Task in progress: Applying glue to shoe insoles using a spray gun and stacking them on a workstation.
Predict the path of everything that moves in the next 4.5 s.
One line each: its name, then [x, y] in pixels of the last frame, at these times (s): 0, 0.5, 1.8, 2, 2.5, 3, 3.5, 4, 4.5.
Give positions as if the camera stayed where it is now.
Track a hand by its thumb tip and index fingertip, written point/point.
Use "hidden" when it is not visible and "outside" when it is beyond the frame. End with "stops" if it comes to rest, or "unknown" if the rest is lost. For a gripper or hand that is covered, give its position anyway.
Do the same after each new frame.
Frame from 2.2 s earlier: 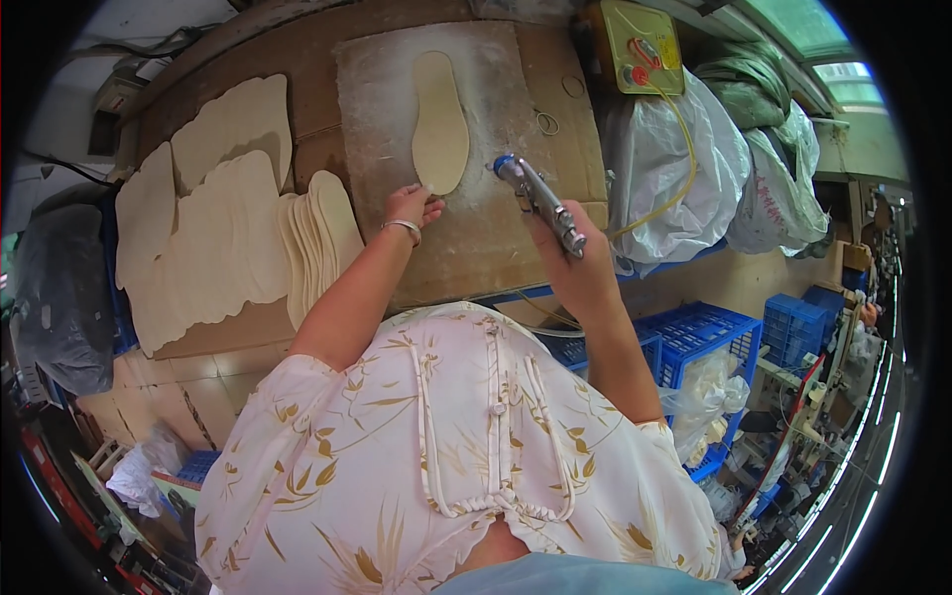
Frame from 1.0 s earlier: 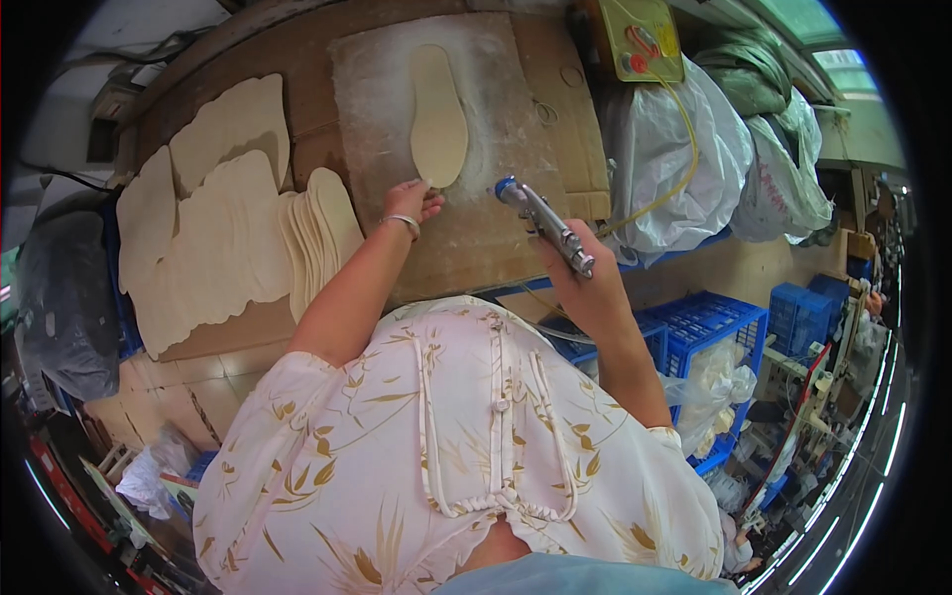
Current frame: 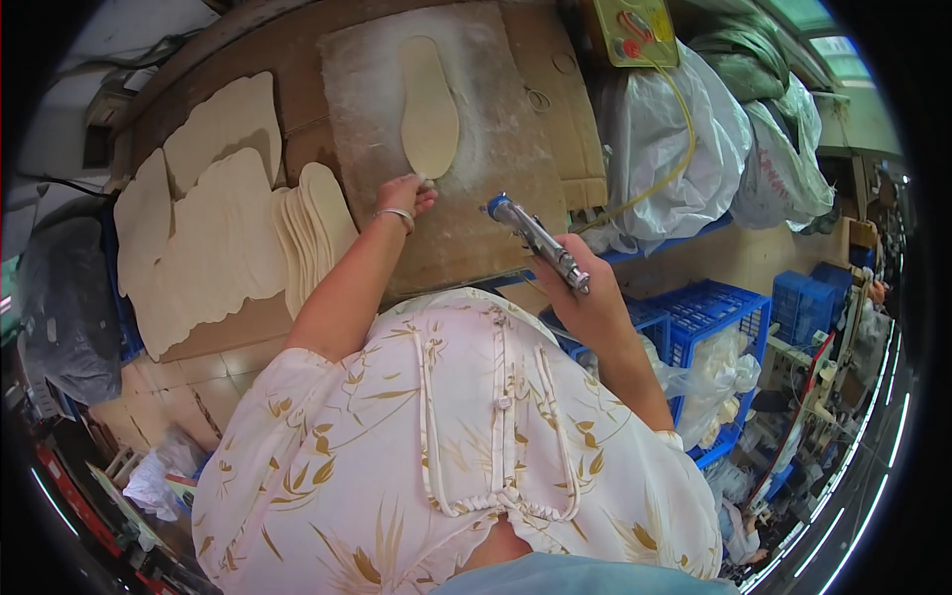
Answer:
metal spray gun with blue nozzle: [538, 241] [564, 232] [538, 226] [555, 235] [567, 177] [558, 182] [502, 179] [509, 189] [515, 192]
cream insole: [428, 109] [427, 109] [427, 109] [427, 110] [425, 106] [290, 39] [145, 146] [180, 193] [176, 199]
left hand: [422, 176]/[423, 178] [421, 178]/[420, 178] [420, 177]/[419, 177] [419, 177]/[419, 178] [419, 164]/[419, 167] [245, 76]/[242, 77] [130, 180]/[129, 179] [176, 245]/[180, 242] [178, 256]/[182, 253]
right hand: [539, 263]/[550, 252] [553, 261]/[564, 251] [539, 254]/[551, 242] [552, 256]/[563, 248] [561, 204]/[563, 192] [560, 204]/[551, 200] [503, 198]/[501, 200] [507, 210]/[504, 209] [512, 211]/[512, 216]

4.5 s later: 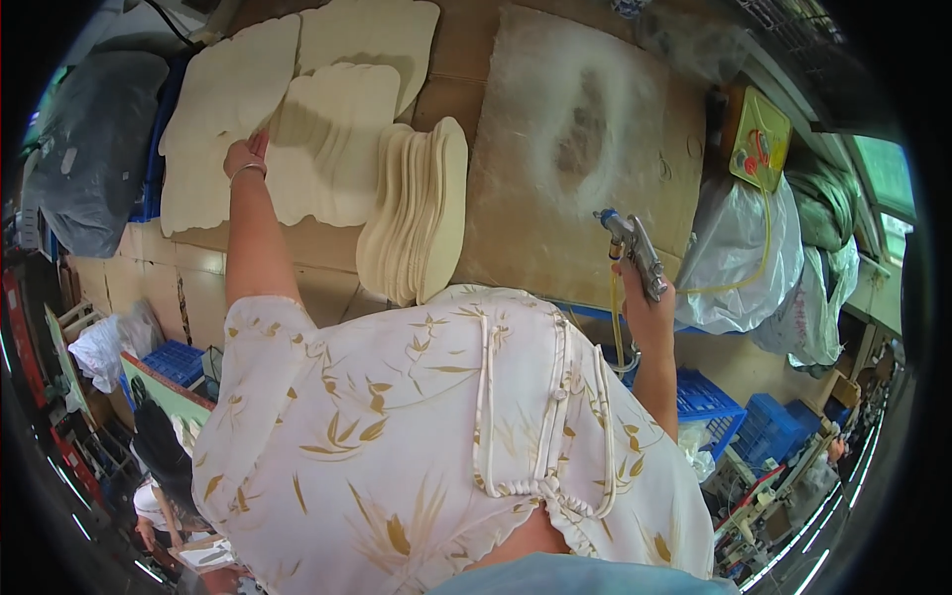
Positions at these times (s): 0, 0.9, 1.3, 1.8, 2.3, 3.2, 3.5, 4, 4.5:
metal spray gun with blue nozzle: [635, 248] [644, 242] [668, 267] [659, 230] [675, 209] [670, 225] stops
cream insole: [446, 208] [506, 207] [587, 142] [568, 133] stops
left hand: [242, 140]/[247, 139] [463, 252]/[477, 223] [564, 141]/[566, 117] [530, 179]/[524, 178] [528, 183]/[525, 183] stops
right hand: [628, 264]/[621, 266] [637, 257]/[630, 257] [657, 281]/[653, 283] [655, 249]/[655, 245] [662, 222]/[664, 229] [660, 239]/[662, 243] [660, 244]/[662, 249] [662, 241]/[664, 247] [657, 249]/[661, 252]

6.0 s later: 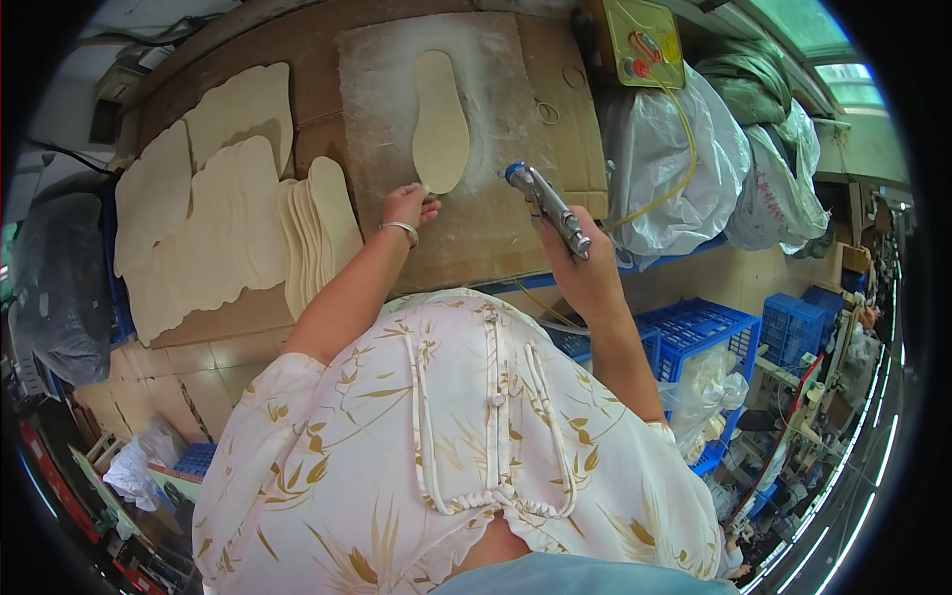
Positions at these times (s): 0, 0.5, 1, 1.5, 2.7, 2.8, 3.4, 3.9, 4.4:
metal spray gun with blue nozzle: [550, 207] [551, 224] [546, 245] [559, 247] [561, 233] [561, 233] [549, 147] [571, 159] [538, 156]
cream insole: [439, 122] [439, 123] [438, 123] [439, 123] [439, 123] [438, 123] [439, 124] [435, 115] [226, 80]
left hand: [425, 186]/[425, 189] [423, 187]/[423, 189] [425, 192]/[426, 192] [425, 194]/[426, 192] [420, 196]/[424, 192] [421, 196]/[424, 193] [424, 193]/[426, 194] [429, 156]/[428, 157] [197, 124]/[197, 129]
right hand: [539, 230]/[551, 225] [542, 250]/[554, 242] [544, 265]/[554, 257] [548, 275]/[559, 266] [553, 261]/[564, 253] [554, 256]/[567, 249] [543, 166]/[553, 169] [575, 167]/[568, 180] [542, 162]/[536, 172]

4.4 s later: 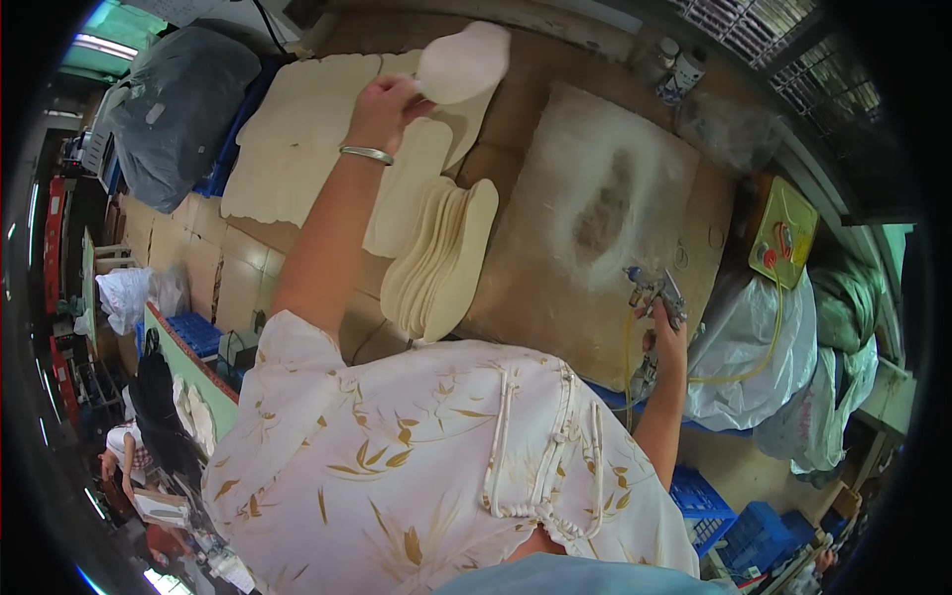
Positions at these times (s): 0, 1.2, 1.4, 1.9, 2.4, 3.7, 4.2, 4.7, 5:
metal spray gun with blue nozzle: [659, 293] [637, 290] [630, 278] [625, 267] [624, 271] [622, 279] stops
left hand: [416, 82]/[412, 86] [371, 245]/[370, 242] [401, 275]/[404, 275] [423, 267]/[422, 265] [431, 261]/[438, 265] [442, 270]/[419, 248] [444, 271]/[420, 248] [443, 272]/[421, 244] [439, 273]/[445, 252]
right hand: [660, 300]/[649, 304] [637, 294]/[632, 299] [629, 284]/[625, 290] [623, 272]/[622, 279] [622, 277]/[620, 284] [621, 288]/[619, 292] stops

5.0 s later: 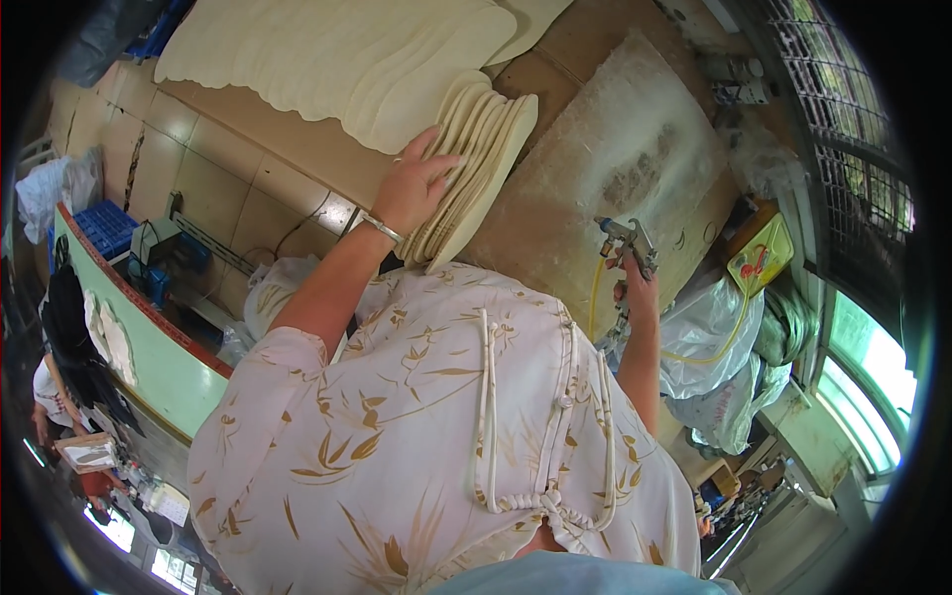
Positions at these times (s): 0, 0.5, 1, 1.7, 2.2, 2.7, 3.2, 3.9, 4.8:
metal spray gun with blue nozzle: [629, 244] [628, 245] [627, 244] [621, 242] [616, 263] [616, 263] [615, 249] [645, 265] [648, 310]
stack of cream insoles: [466, 168] [464, 166] [460, 163] outside outside outside outside outside outside
cream insole: hidden hidden hidden [470, 169] [470, 169] [470, 169] [470, 169] [470, 169] [531, 194]
left hand: [442, 183]/[458, 160] [446, 181]/[456, 172] [460, 190]/[427, 116] outside outside outside outside [478, 41]/[492, 19] [512, 174]/[513, 144]
right hand: [628, 252]/[619, 252] [627, 253]/[618, 253] [626, 252]/[617, 251] [619, 252]/[611, 250] [611, 268]/[607, 266] [609, 267]/[606, 267] [610, 251]/[605, 254] [637, 273]/[630, 268] [638, 320]/[629, 309]

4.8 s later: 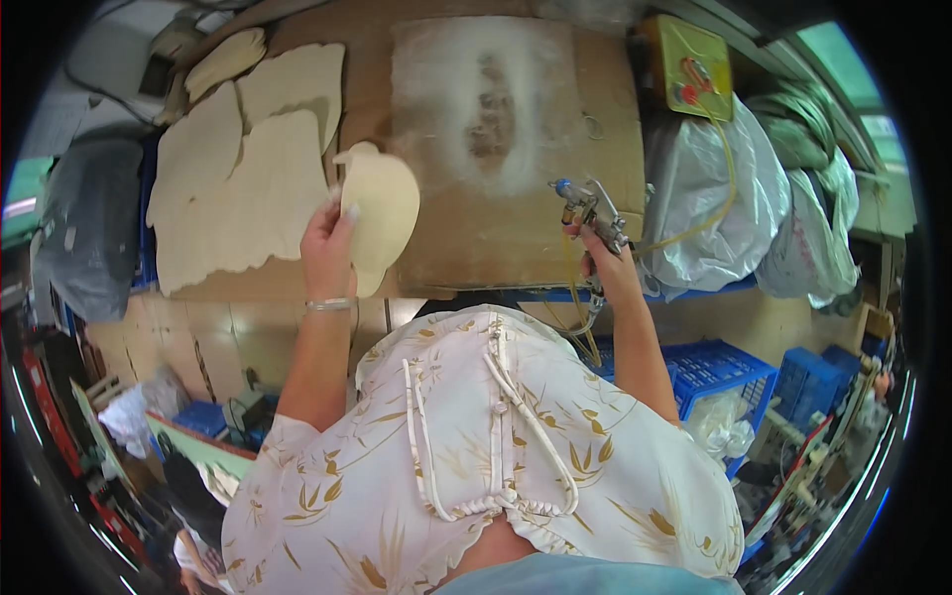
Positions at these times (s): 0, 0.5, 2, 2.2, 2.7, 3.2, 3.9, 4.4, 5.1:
metal spray gun with blue nozzle: [592, 213] [624, 236] [569, 144] [559, 154] [573, 162] [569, 157] [577, 155] [566, 174] [582, 187]
cream insole: [379, 211] [485, 117] stops
left hand: [352, 211]/[345, 191] [468, 150]/[459, 143] [472, 184]/[474, 190] stops
right hand: [587, 230]/[577, 226] [612, 252]/[602, 243] [555, 162]/[563, 170] [549, 171]/[560, 182] [566, 176]/[574, 186] [555, 175]/[564, 184] [562, 175]/[573, 187] [559, 193]/[570, 202] [567, 209]/[576, 213]

